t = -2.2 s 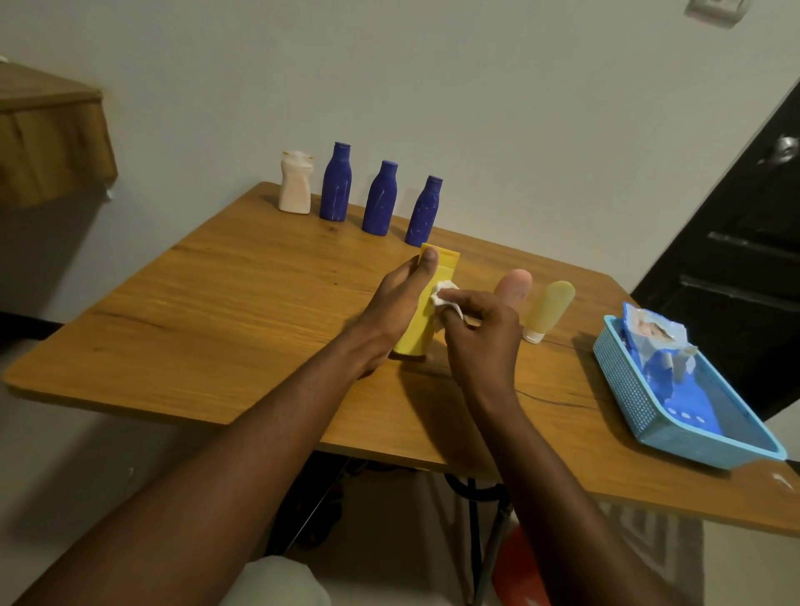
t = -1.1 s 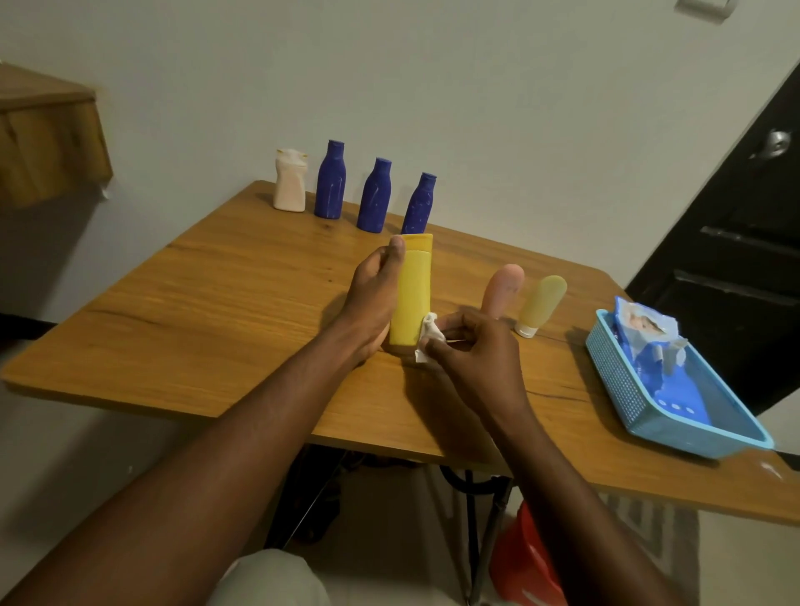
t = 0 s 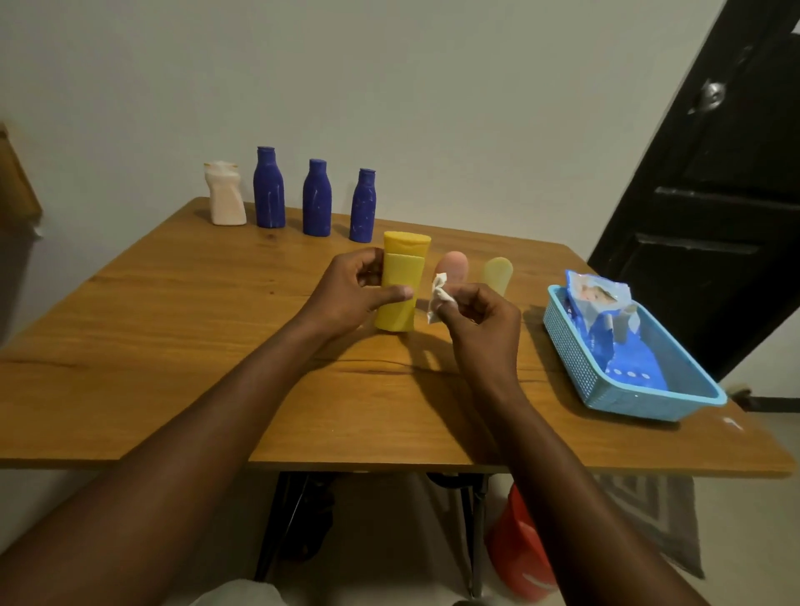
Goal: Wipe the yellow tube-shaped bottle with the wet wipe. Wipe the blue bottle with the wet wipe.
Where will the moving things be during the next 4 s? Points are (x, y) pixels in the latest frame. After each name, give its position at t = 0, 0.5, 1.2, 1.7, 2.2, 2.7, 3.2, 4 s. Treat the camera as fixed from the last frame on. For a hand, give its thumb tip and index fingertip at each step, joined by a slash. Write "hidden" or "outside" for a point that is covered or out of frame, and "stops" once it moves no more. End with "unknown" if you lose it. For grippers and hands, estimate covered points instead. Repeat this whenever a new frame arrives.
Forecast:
yellow tube-shaped bottle: (401, 280) (411, 269) stops
white wet wipe: (439, 296) (446, 306) (440, 313) (443, 308) (398, 176) (387, 167) (379, 170) (385, 286)
small blue bottle: (362, 206) (362, 206) (362, 206) (362, 206) (362, 206) (362, 206) (362, 207) (351, 290)
left hand: (411, 287)/(403, 257) (422, 273)/(409, 247) (412, 284)/(399, 244) (394, 232)/(384, 226) (348, 194)/(343, 177) (373, 175)/(366, 140) (366, 194)/(371, 175) (368, 247)/(366, 220)
right hand: (440, 298)/(439, 291) (448, 311)/(447, 299) (445, 317)/(444, 304) (448, 312)/(446, 301) (404, 178)/(413, 154) (395, 170)/(396, 160) (388, 168)/(388, 156) (397, 281)/(385, 266)

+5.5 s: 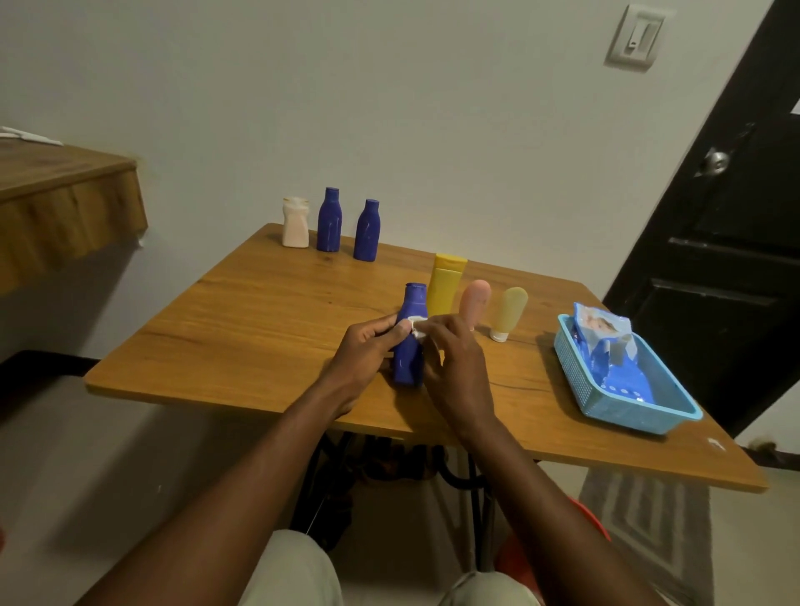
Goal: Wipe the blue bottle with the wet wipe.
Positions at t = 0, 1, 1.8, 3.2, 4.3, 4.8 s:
white wet wipe: (416, 326) (403, 373) (408, 361) (398, 362) (415, 312) (421, 304)
right hand: (417, 348)/(417, 324) (406, 368)/(404, 369) (409, 363)/(409, 356) (404, 376)/(395, 360) (422, 346)/(414, 308) (404, 356)/(404, 303)

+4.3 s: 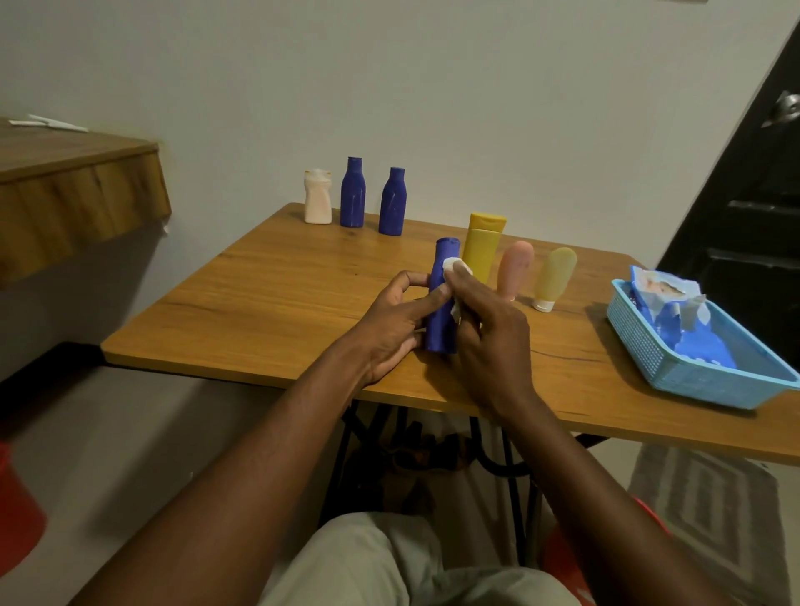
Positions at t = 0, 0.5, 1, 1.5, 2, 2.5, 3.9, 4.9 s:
white wet wipe: (455, 269) (462, 258) (460, 268) (467, 259) (463, 264) (449, 277) (469, 274) (468, 254)
left hand: (449, 291)/(443, 281) (447, 293)/(451, 278) (447, 290)/(450, 281) (446, 289)/(452, 277) (446, 286)/(449, 276) (449, 290)/(449, 276) (444, 285)/(451, 273) (457, 271)/(461, 259)
right hand: (464, 308)/(454, 265) (444, 318)/(442, 260) (453, 303)/(465, 251) (467, 277)/(472, 242) (474, 264)/(466, 251) (456, 308)/(453, 271) (484, 289)/(473, 264) (476, 252)/(457, 248)

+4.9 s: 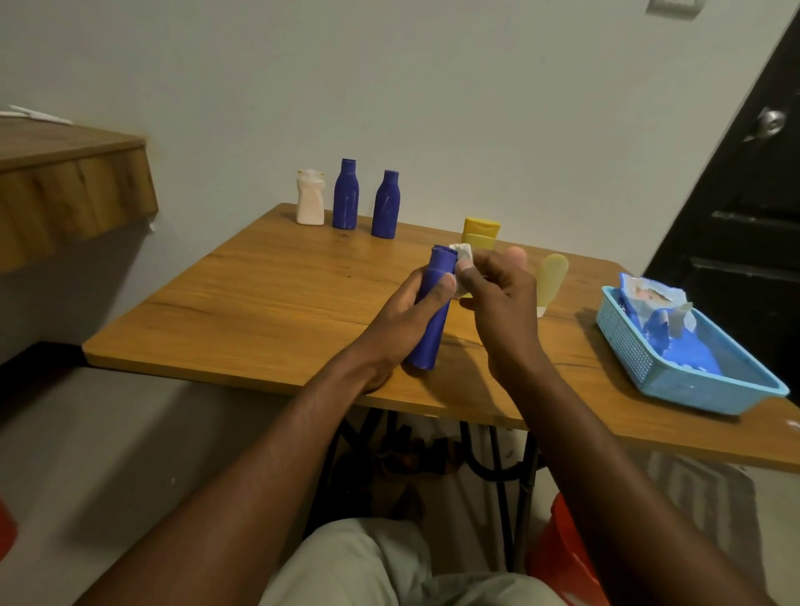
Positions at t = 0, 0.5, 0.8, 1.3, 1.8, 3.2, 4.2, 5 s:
white wet wipe: (462, 259) (421, 307) (427, 275) (413, 331) (416, 348) (424, 281) (425, 332) (421, 355)
small blue bottle: (432, 309) (420, 302) (423, 305) (418, 300) stops
left hand: (451, 275)/(455, 263) (415, 266)/(436, 277) (411, 272)/(434, 279) (410, 269)/(427, 273) (413, 270)/(427, 272) (403, 270)/(429, 280) (410, 271)/(423, 279) (406, 270)/(421, 278)
right hand: (470, 256)/(451, 252) (437, 325)/(422, 303) (443, 298)/(428, 273) (416, 358)/(411, 333) (414, 370)/(409, 348) (435, 302)/(426, 277) (432, 337)/(424, 323) (429, 375)/(416, 346)

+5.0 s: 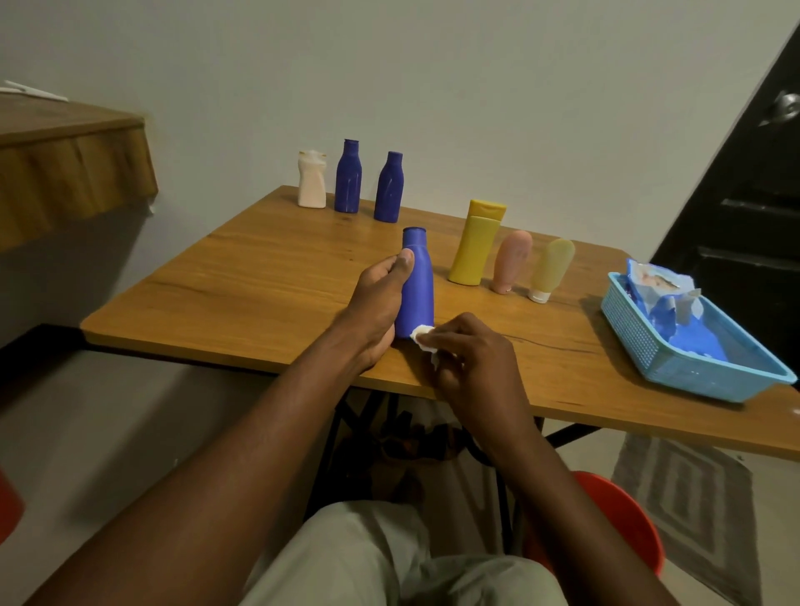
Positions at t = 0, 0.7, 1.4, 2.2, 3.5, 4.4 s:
white wet wipe: (424, 337) (434, 336) (449, 331) (420, 330) (433, 327) (435, 322)
small blue bottle: (416, 284) (419, 282) (420, 283) (418, 280) (408, 277) (396, 278)
left hand: (409, 251)/(424, 260) (415, 252)/(430, 260) (417, 254)/(432, 261) (417, 253)/(416, 252) (434, 259)/(422, 253) (432, 259)/(405, 254)
right hand: (431, 357)/(419, 329) (442, 351)/(428, 331) (459, 333)/(443, 321) (419, 348)/(411, 325) (435, 338)/(426, 323) (433, 337)/(429, 321)

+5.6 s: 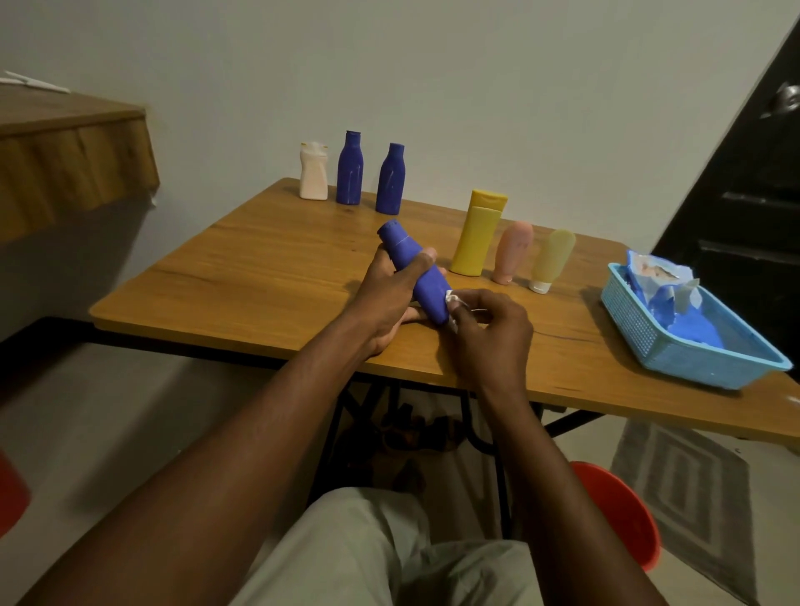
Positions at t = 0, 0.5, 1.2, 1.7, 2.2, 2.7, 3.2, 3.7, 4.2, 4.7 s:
white wet wipe: (451, 301) (431, 301) (458, 297) (467, 296) (439, 272) (454, 259) (458, 245) (450, 246) (451, 249) (447, 254)
small blue bottle: (418, 272) (420, 271) (424, 275) (428, 275) (425, 274) (440, 274) (445, 276) stops
left hand: (433, 257)/(419, 243) (439, 257)/(426, 244) (442, 257)/(429, 246) (442, 253)/(430, 246) (425, 237)/(430, 242) (449, 272)/(445, 245) (459, 278)/(451, 244) stops
right hand: (456, 300)/(453, 290) (436, 313)/(430, 300) (459, 299)/(453, 285) (459, 294)/(456, 282) (439, 292)/(434, 277) (474, 272)/(454, 249) (471, 256)/(459, 236) (457, 265)/(447, 245) (465, 262)/(458, 246) (459, 271)/(451, 252)

